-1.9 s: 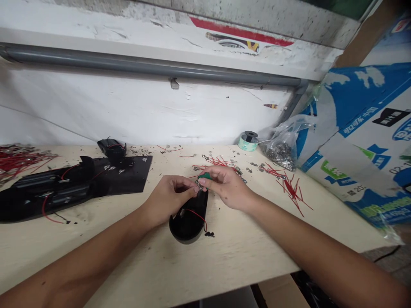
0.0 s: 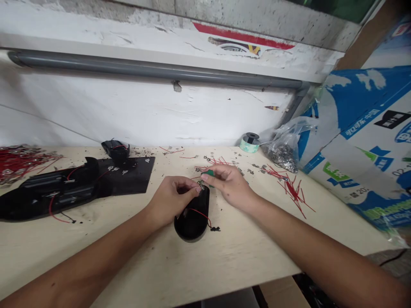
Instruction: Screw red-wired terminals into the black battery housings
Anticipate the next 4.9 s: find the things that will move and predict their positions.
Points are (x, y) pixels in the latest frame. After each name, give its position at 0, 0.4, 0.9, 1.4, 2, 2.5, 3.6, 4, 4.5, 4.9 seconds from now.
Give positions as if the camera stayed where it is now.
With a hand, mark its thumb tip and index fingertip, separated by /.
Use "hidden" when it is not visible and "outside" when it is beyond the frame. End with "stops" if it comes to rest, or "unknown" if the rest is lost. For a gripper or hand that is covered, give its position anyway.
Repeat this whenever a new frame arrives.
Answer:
black battery housing: (193, 215) (193, 216) (193, 210) (208, 209) (207, 200) (205, 198) (209, 204) (208, 204) (207, 203) (209, 197)
small green tool: (209, 174) (223, 182) hidden hidden hidden hidden hidden hidden hidden hidden
left hand: (202, 189)/(201, 192) (202, 186)/(199, 188) (198, 180)/(195, 180) (189, 184)/(209, 174) (192, 187)/(200, 184) (196, 188)/(202, 187) (201, 188)/(204, 194) (197, 191)/(204, 195) (198, 193)/(205, 200) (201, 186)/(205, 174)
right hand: (202, 176)/(202, 178) (211, 185)/(219, 187) (203, 185)/(212, 189) (207, 178)/(209, 182) (208, 173)/(209, 179) (208, 169)/(210, 179) (207, 174)/(208, 183) (206, 174)/(210, 183) (206, 174)/(211, 183) (210, 168)/(208, 174)

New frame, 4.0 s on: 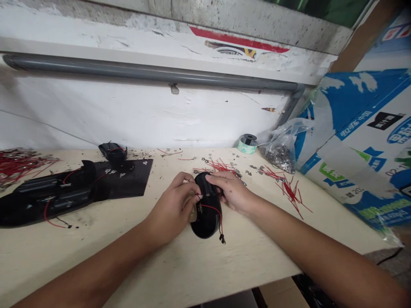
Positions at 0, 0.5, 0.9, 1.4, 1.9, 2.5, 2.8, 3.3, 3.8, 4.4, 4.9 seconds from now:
black battery housing: (206, 206) (205, 206) (207, 199) (202, 188) (200, 192) (202, 198) (202, 198) (203, 198) (202, 198) (200, 191) (214, 163)
small green tool: hidden hidden hidden (216, 172) (207, 185) (205, 196) (207, 194) (208, 195) (207, 198) (218, 179) hidden
left hand: (195, 193)/(202, 197) (196, 195)/(203, 202) (199, 189)/(203, 176) (196, 184)/(201, 177) (198, 184)/(199, 179) (198, 185)/(201, 180) (200, 186)/(202, 181) (200, 188)/(203, 180) (200, 189)/(203, 180) (197, 181)/(204, 172) (193, 175)/(196, 174)
right hand: (204, 177)/(208, 186) (204, 177)/(209, 185) (208, 171)/(206, 176) (212, 169)/(211, 166) (201, 182)/(204, 178) (197, 187)/(205, 184) (199, 186)/(207, 184) (199, 185)/(206, 183) (198, 189)/(205, 186) (213, 167)/(214, 171) (217, 161)/(219, 171)

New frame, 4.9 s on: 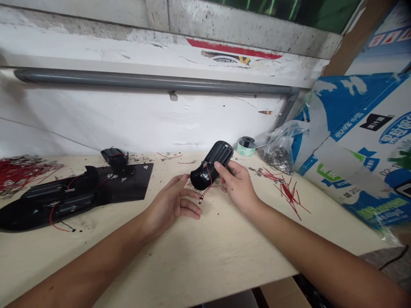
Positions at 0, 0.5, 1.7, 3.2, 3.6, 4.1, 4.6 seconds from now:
black battery housing: (211, 166) (212, 166) (216, 172) (207, 189) (207, 182) (199, 192) (183, 188)
left hand: (192, 179)/(195, 177) (204, 196)/(196, 178) (178, 183)/(181, 177) (196, 199)/(214, 188) (196, 193)/(207, 175) (196, 182)/(199, 180) (177, 178)/(177, 179)
right hand: (214, 164)/(217, 174) (216, 164)/(218, 175) (222, 161)/(232, 177) (209, 175)/(215, 185) (210, 170)/(218, 181) (206, 175)/(206, 185) (213, 182)/(205, 176)

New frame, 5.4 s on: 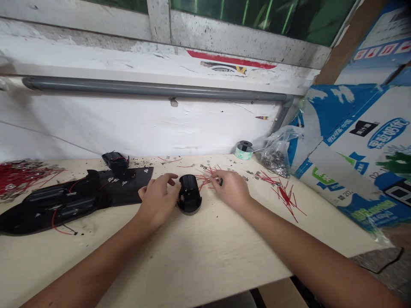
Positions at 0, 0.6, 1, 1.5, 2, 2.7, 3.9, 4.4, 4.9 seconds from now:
small green tool: (220, 181) (215, 197) (208, 178) (202, 183) (202, 184) (204, 184) (202, 182) (205, 184) (218, 175)
short red wire with metal terminals: (205, 181) (196, 187) (197, 191) (196, 191) (196, 192) (198, 194) (196, 190) (199, 192) (183, 182)
left hand: (179, 182)/(180, 180) (195, 188)/(197, 189) (193, 193)/(194, 199) (193, 193)/(195, 200) (194, 194)/(199, 199) (196, 195)/(201, 201) (197, 188)/(198, 195) (198, 192)/(200, 194) (186, 179)/(183, 184)
right hand: (212, 178)/(210, 180) (201, 191)/(195, 191) (203, 181)/(202, 174) (197, 186)/(197, 187) (196, 186)/(197, 185) (198, 187)/(199, 190) (198, 183)/(203, 196) (198, 185)/(201, 195) (210, 172)/(208, 171)

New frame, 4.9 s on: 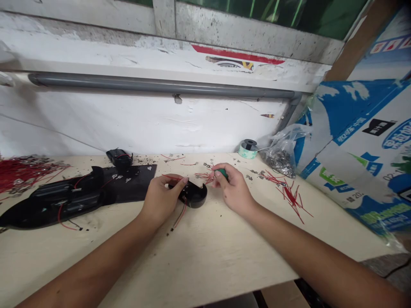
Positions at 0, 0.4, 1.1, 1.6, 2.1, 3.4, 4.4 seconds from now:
black battery housing: (191, 192) (198, 198) (199, 204) (199, 196) (195, 193) (196, 197) (192, 197)
small green tool: (222, 174) (214, 189) (216, 189) (217, 185) (209, 180) (204, 193) (205, 192)
short red wire with metal terminals: (186, 181) (194, 188) (197, 196) (197, 181) (197, 178) hidden hidden
left hand: (189, 178)/(186, 182) (195, 184)/(193, 187) (198, 192)/(199, 199) (197, 184)/(189, 174) (199, 182)/(203, 177) (199, 187)/(200, 180) (198, 187)/(201, 183)
right hand: (214, 171)/(212, 169) (200, 188)/(205, 198) (203, 189)/(207, 197) (204, 181)/(207, 191) (210, 178)/(205, 178) (200, 187)/(202, 185) (202, 185)/(203, 181)

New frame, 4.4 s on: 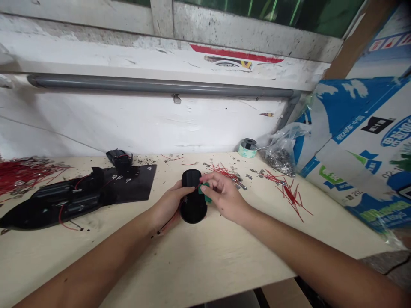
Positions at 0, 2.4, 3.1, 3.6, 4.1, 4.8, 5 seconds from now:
black battery housing: (64, 206) (162, 188) (189, 203) (183, 222) (184, 227) stops
left hand: (199, 186)/(201, 182) (164, 199)/(154, 180) (201, 195)/(201, 191) (199, 194)/(195, 200) (201, 198)/(198, 204) (199, 198)/(195, 205) (200, 200)/(194, 206)
right hand: (202, 184)/(203, 180) (284, 253)/(275, 245) (200, 175)/(205, 184) (204, 175)/(202, 179) (196, 189)/(199, 192) (195, 191)/(200, 197) (195, 195)/(203, 201)

